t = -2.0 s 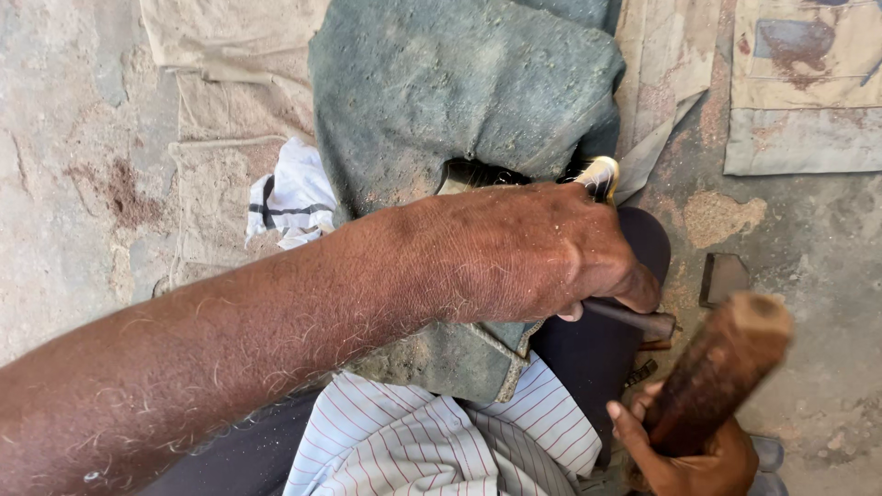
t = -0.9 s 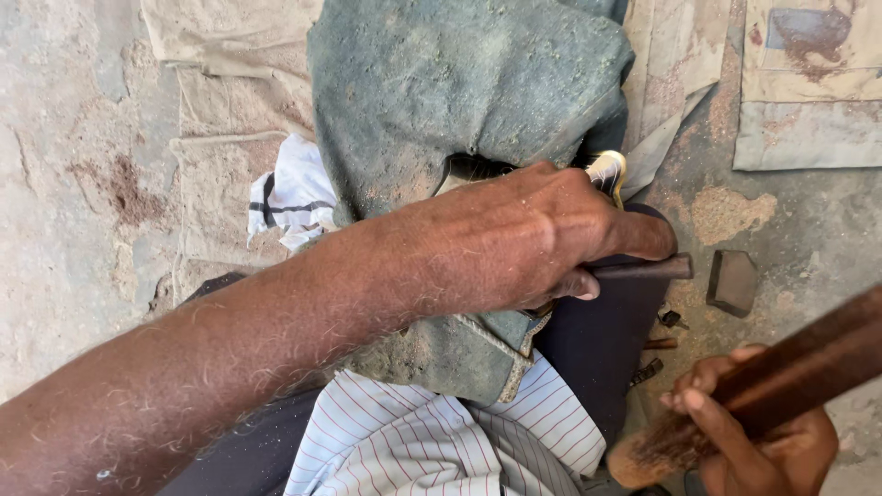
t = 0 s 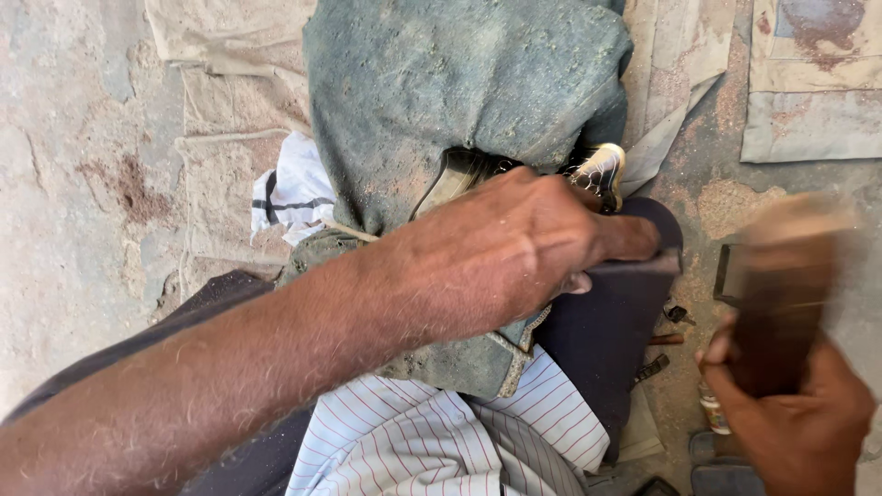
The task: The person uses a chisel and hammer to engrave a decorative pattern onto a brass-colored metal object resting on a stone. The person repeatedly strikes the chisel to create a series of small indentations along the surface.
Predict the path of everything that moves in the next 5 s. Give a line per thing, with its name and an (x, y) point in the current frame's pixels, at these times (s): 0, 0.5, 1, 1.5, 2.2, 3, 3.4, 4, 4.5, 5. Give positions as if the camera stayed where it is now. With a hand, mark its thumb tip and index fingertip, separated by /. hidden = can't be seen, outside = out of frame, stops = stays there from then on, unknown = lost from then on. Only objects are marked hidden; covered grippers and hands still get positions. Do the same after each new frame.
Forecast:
small steel chisel: (620, 265) (563, 210) (560, 221) (617, 243) (639, 265) (615, 237) (639, 253) (649, 266) (678, 183) (381, 295)
dark wooden mallet stick: (780, 314) outside (864, 135) (853, 237) (832, 350) (778, 224) (777, 297) (841, 341) (782, 379) (636, 341)
left hand: (588, 245)/(641, 238) (567, 241)/(556, 213) (568, 256)/(550, 208) (597, 278)/(618, 221) (611, 288)/(664, 245) (604, 269)/(613, 217) (615, 285)/(658, 224) (629, 271)/(672, 238) (631, 240)/(654, 182) (393, 352)/(384, 295)
right hand: (720, 358)/(738, 330) (817, 294)/(834, 257) (807, 232)/(803, 179) (777, 314)/(801, 282) (756, 338)/(796, 315) (803, 288)/(820, 251) (764, 354)/(778, 337) (758, 338)/(786, 317) (685, 371)/(728, 365) (585, 369)/(609, 335)

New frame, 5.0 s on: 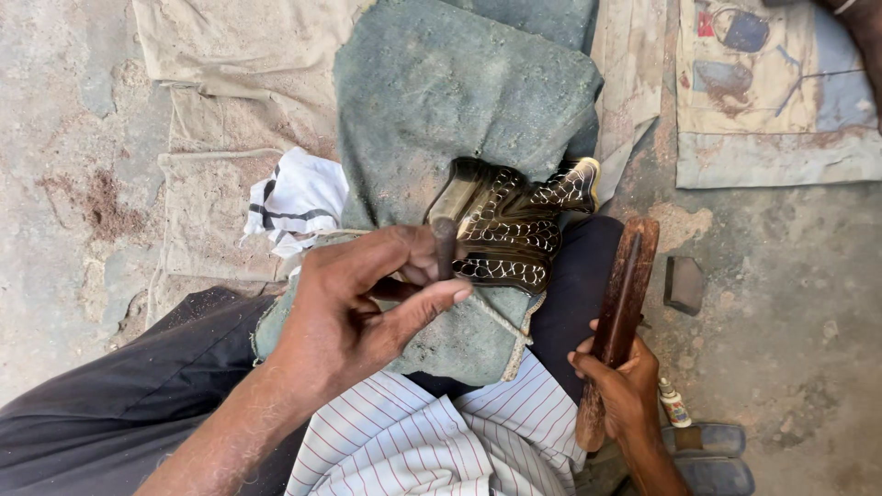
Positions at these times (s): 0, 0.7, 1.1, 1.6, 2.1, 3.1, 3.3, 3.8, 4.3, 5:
small steel chisel: (445, 252) (406, 246) (470, 234) (495, 210) (536, 217) (608, 278) (604, 290) (600, 308) (591, 289) (417, 311)
dark wooden mallet stick: (617, 328) (616, 325) (620, 318) (596, 331) (610, 332) (704, 387) (713, 419) (708, 430) (703, 406) (519, 373)
left hand: (458, 298)/(445, 254) (415, 287)/(416, 248) (462, 279)/(465, 237) (496, 251)/(490, 213) (519, 266)/(527, 216) (579, 250)/(625, 261) (585, 278)/(628, 279) (602, 281)/(586, 284) (565, 273)/(564, 266) (406, 321)/(419, 301)
right hand: (575, 356)/(593, 325) (575, 351)/(591, 325) (573, 350)/(593, 323) (560, 308)/(560, 282) (569, 360)/(583, 330) (621, 411)/(646, 393) (627, 405)/(644, 410) (612, 404)/(640, 403) (618, 403)/(616, 372) (597, 331)/(604, 301)

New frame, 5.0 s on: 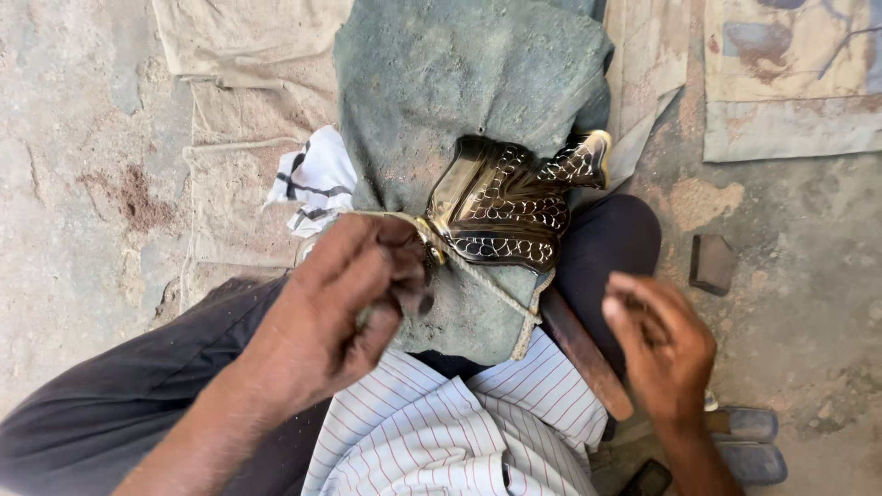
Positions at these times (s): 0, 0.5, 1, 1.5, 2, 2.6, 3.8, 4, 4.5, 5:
small steel chisel: (415, 287) (392, 296) (389, 239) (370, 243) (352, 246) (362, 178) (481, 168) (471, 133) (467, 143) (505, 133)
dark wooden mallet stick: (579, 347) (579, 347) (579, 347) (579, 347) (579, 347) (579, 347) (628, 311) (715, 194) (732, 55) (664, 42)
engraved brass vase: (504, 207) (495, 213) (475, 193) (462, 222) (473, 209) (507, 203) stops
left hand: (406, 297)/(416, 276) (395, 311)/(420, 233) (402, 223)/(397, 174) (407, 289)/(411, 195) (397, 264)/(389, 207) (398, 186)/(384, 192) (471, 195)/(487, 145) (482, 175)/(481, 131) (492, 173)/(460, 144) (513, 169)/(500, 129)
right hand: (609, 308)/(618, 277) (584, 201)/(586, 180) (582, 98)/(588, 119) (812, 259)/(799, 95) (573, 247)/(593, 223) (563, 282)/(569, 246) (591, 322)/(601, 300) (656, 254)/(680, 234) (656, 135)/(672, 94) (677, 136)/(651, 99)

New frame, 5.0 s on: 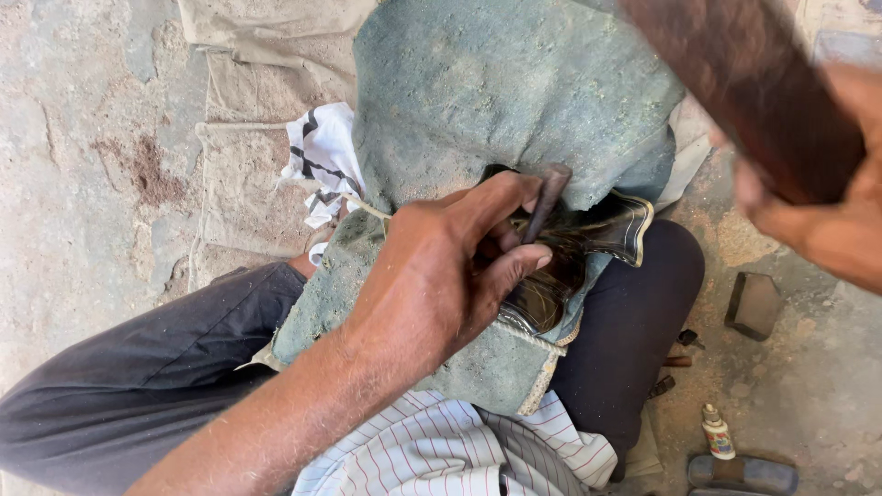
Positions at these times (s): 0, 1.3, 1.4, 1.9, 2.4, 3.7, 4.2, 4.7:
small steel chisel: (540, 212) hidden hidden (354, 281) hidden (373, 257) hidden hidden
dark wooden mallet stick: (758, 96) (748, 298) (755, 291) outside (697, 306) hidden hidden hidden
engraved brass vase: (551, 255) (510, 272) (507, 275) (518, 240) (511, 271) (538, 249) stops
left hand: (545, 259)/(534, 205) (435, 343)/(439, 265) (430, 315)/(424, 249) (416, 271)/(413, 225) (409, 342)/(422, 253) (349, 291)/(370, 249) unknown
right hand: (751, 206)/(726, 158) (643, 364)/(671, 303) (656, 367)/(685, 305) (750, 348)/(772, 245) (605, 360)/(651, 280) unknown

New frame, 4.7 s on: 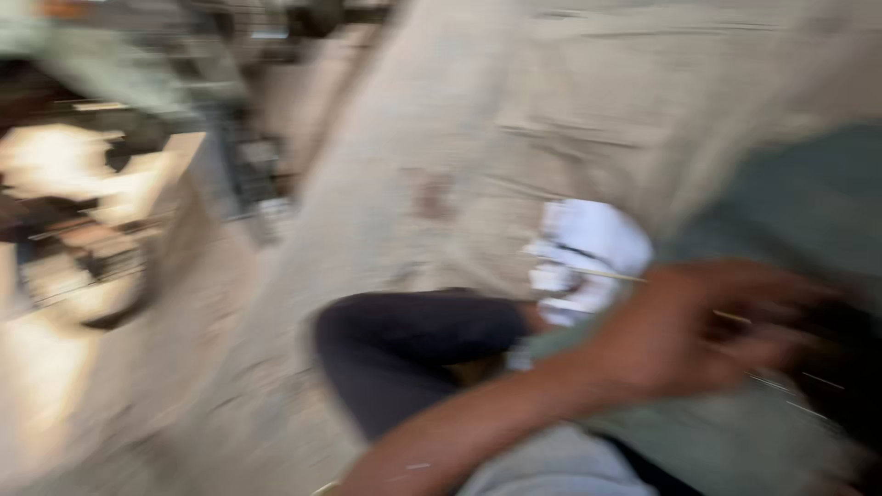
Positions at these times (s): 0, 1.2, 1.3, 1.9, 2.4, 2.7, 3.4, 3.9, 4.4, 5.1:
small steel chisel: hidden outside outside (875, 345) (857, 360) outside outside outside (870, 329) outside
left hand: (791, 342)/(818, 297) outside outside outside/(873, 339) outside/(859, 360) outside outside outside outside/(858, 334) outside
right hand: (796, 446)/(814, 450) outside outside outside outside outside outside outside outside outside

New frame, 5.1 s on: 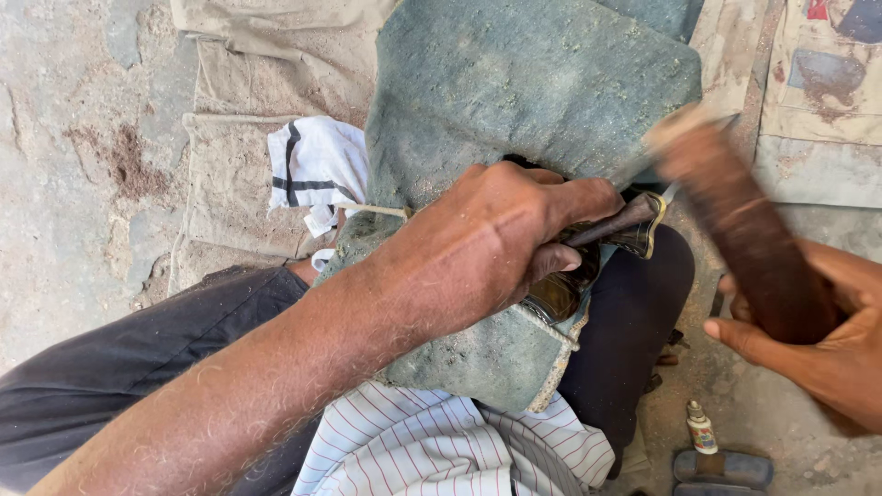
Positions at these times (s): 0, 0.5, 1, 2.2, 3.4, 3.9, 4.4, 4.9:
small steel chisel: (604, 229) (607, 272) (597, 246) (527, 222) (569, 235) (608, 273) (587, 225) (571, 213)
dark wooden mallet stick: (755, 248) (800, 369) (779, 381) (724, 165) (789, 168) (822, 362) (802, 391) (850, 177)
left hand: (584, 264)/(611, 212) (575, 286)/(639, 253) (593, 269)/(632, 235) (533, 261)/(506, 233) (578, 277)/(571, 233) (590, 298)/(636, 251) (582, 272)/(588, 227) (562, 258)/(560, 211)
right hand: (719, 315)/(740, 289) (686, 387)/(710, 374) (665, 390)/(683, 381) (796, 177)/(780, 167) (761, 283)/(791, 249) (711, 381)/(735, 370) (714, 388)/(745, 363) (768, 297)/(804, 261)

